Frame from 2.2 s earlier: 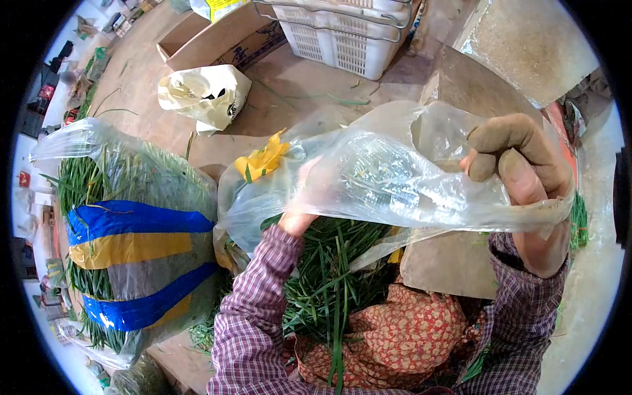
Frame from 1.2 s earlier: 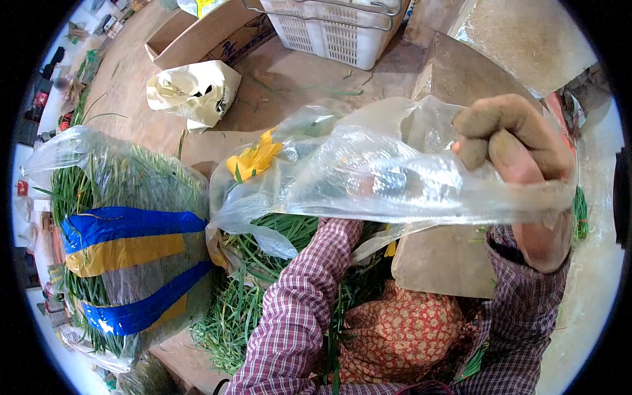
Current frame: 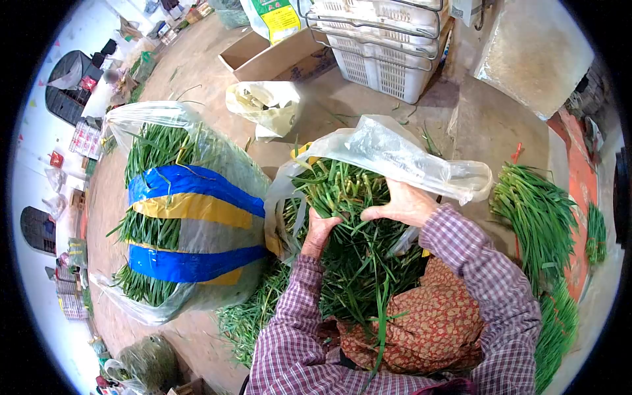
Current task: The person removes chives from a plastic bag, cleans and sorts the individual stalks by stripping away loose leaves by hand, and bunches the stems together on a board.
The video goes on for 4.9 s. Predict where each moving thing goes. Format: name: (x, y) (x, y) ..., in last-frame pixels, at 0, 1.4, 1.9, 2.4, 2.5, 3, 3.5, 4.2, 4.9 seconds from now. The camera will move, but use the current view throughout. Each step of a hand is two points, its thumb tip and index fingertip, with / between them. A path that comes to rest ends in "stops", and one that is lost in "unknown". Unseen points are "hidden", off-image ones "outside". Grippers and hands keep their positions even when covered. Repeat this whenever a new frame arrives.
clear plastic bag with yellow tape: (360, 158) (344, 366) stops
large bunch of chives: (351, 202) (456, 280) (442, 392) (403, 344) (397, 327) (392, 341) (387, 338) (390, 362) (343, 297)
left hand: (345, 216)/(340, 195) (283, 234)/(304, 220) (439, 380)/(463, 330) (384, 371)/(411, 372) (377, 355)/(399, 358) (392, 357)/(394, 325) (390, 370)/(395, 339) (382, 373)/(387, 350) (317, 310)/(308, 292)
right hand: (365, 221)/(375, 159) (539, 218)/(539, 161) outside/(505, 362) (541, 327)/(509, 213) (525, 331)/(481, 211) (423, 374)/(424, 293) (404, 380)/(460, 274) (505, 299)/(523, 290) (470, 394)/(485, 355)

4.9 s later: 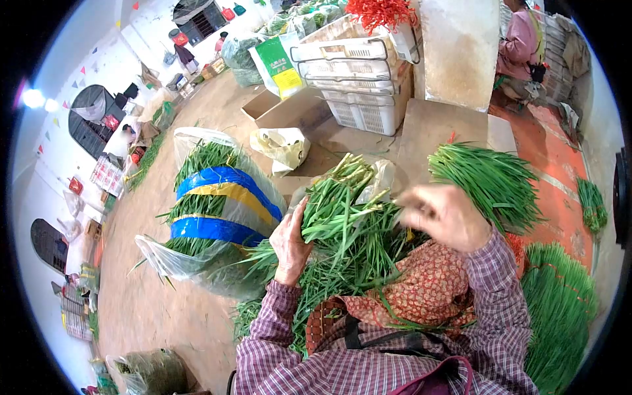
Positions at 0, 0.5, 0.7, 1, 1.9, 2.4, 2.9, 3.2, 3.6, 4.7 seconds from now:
large bunch of chives: (326, 212) (349, 218) (335, 211) (337, 205) (352, 219) (342, 213) (337, 212) (341, 206) (351, 209) (322, 223)
small bunch of chives: hidden hidden hidden hidden hidden hidden (477, 137) (421, 215) (405, 238) (450, 184)
left hand: (313, 233)/(304, 199) (325, 230)/(321, 197) (319, 230)/(313, 200) (340, 238)/(331, 221) (355, 253)/(352, 237) (349, 247)/(343, 231) (339, 240)/(325, 217) (339, 236)/(323, 213) (349, 240)/(334, 212) (335, 244)/(333, 234)
right hand: (402, 223)/(407, 207) (385, 195)/(388, 208) (435, 189)/(435, 207) (412, 223)/(416, 223) (382, 184)/(385, 178) (393, 186)/(394, 188) (529, 109)/(508, 105) (400, 174)/(395, 176) (370, 197)/(366, 192) (483, 151)/(465, 152)

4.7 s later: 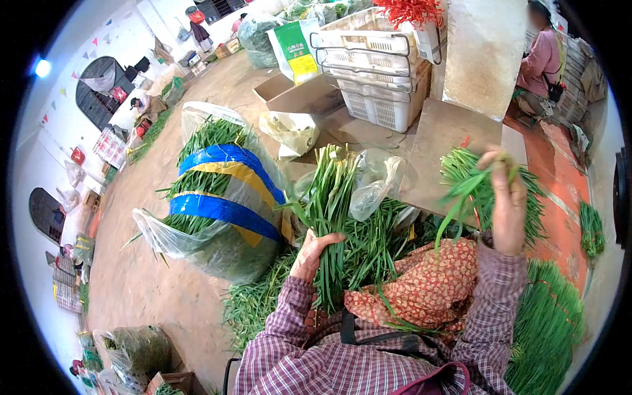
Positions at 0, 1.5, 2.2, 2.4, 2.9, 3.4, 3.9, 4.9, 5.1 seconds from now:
large bunch of chives: (329, 212) (342, 214) (336, 215) (323, 216) (317, 213) (316, 210) (330, 209) (327, 213) (320, 213)
small bunch of chives: (472, 188) (408, 241) (416, 248) (422, 245) (407, 236) (432, 194) (403, 226) (400, 234) (422, 228)
left hand: (341, 236)/(339, 225) (354, 244)/(355, 231) (347, 245)/(361, 237) (334, 245)/(346, 238) (330, 242)/(342, 240) (336, 241)/(342, 230) (345, 245)/(350, 236) (340, 244)/(349, 237) (330, 240)/(337, 239)
right hand: (509, 159)/(489, 158) (379, 196)/(380, 196) (383, 208)/(387, 202) (398, 193)/(400, 187) (391, 192)/(383, 194) (465, 151)/(447, 157) (368, 187)/(374, 180) (368, 184)/(381, 175) (397, 170)/(399, 166)

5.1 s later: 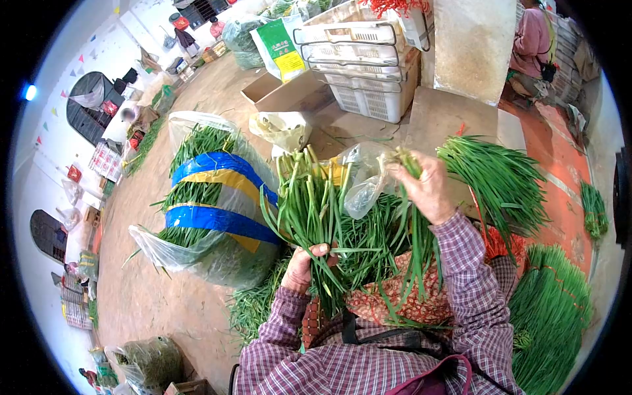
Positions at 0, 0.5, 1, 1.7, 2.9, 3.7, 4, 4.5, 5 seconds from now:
large bunch of chives: (312, 217) (321, 221) (318, 220) (316, 221) (298, 236) (312, 239) (293, 235) (303, 228) (304, 228)
small bunch of chives: (419, 227) (427, 222) (436, 216) (391, 214) (423, 202) (401, 213) (418, 190) (374, 240) (371, 239)
left hand: (324, 245)/(332, 243) (334, 252)/(339, 239) (328, 255)/(334, 246) (330, 252)/(338, 241) (310, 266)/(320, 256) (327, 269)/(335, 249) (312, 259)/(320, 254) (324, 252)/(330, 244) (322, 245)/(332, 237)
right hand: (388, 169)/(391, 163) (376, 175)/(381, 163) (404, 157)/(407, 152) (420, 151)/(412, 157) (386, 167)/(392, 158) (370, 168)/(370, 166) (431, 117)/(426, 118) (332, 199)/(339, 192) (340, 192)/(343, 192)

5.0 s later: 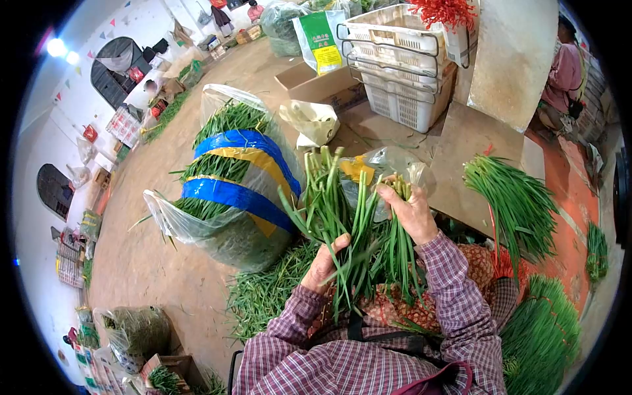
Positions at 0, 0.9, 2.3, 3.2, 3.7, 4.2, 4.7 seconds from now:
large bunch of chives: (334, 219) (325, 209) (347, 213) (350, 215) (351, 216) (340, 206) (339, 226)
small bunch of chives: (400, 239) (429, 216) (403, 227) (405, 229) (399, 237) (424, 223) (409, 209)
left hand: (350, 238)/(359, 232) (351, 231)/(354, 226) (347, 232)/(364, 227) (350, 231)/(344, 212) (359, 231)/(360, 218) (347, 226)/(341, 211) (348, 229)/(348, 210)
right hand: (380, 188)/(379, 189) (434, 152)/(428, 150) (380, 175)/(383, 175) (385, 178)/(385, 175) (377, 197)/(380, 190) (401, 186)/(404, 168) (367, 203)/(365, 188)

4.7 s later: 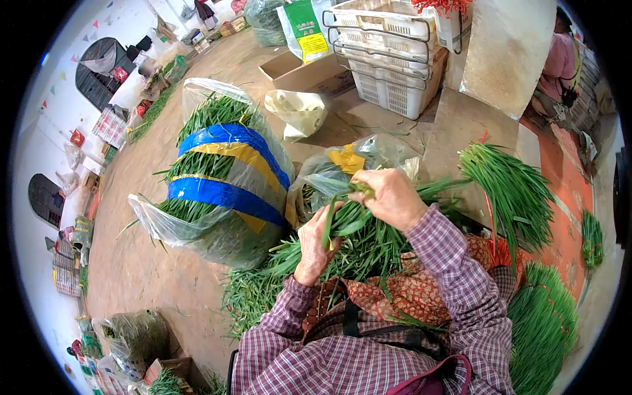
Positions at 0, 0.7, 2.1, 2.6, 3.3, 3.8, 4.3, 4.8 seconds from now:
large bunch of chives: (331, 222) (330, 192) (304, 191) (346, 198) (351, 194) (340, 195) (354, 199) (341, 199)
small bunch of chives: (405, 202) (405, 224) (455, 192) (389, 229) (409, 222) (429, 215) (403, 227) (417, 224)
left hand: (341, 225)/(339, 205) (336, 212)/(327, 199) (310, 186)/(310, 185) (361, 204)/(354, 192) (360, 199)/(359, 194) (348, 197)/(352, 200) (363, 203)/(366, 198) (347, 200)/(343, 191)
right hand: (359, 198)/(357, 181) (381, 180)/(381, 171) (499, 152)/(492, 142) (367, 180)/(375, 178) (399, 165)/(401, 168) (432, 156)/(427, 153) (378, 184)/(376, 181) (400, 176)/(398, 174)

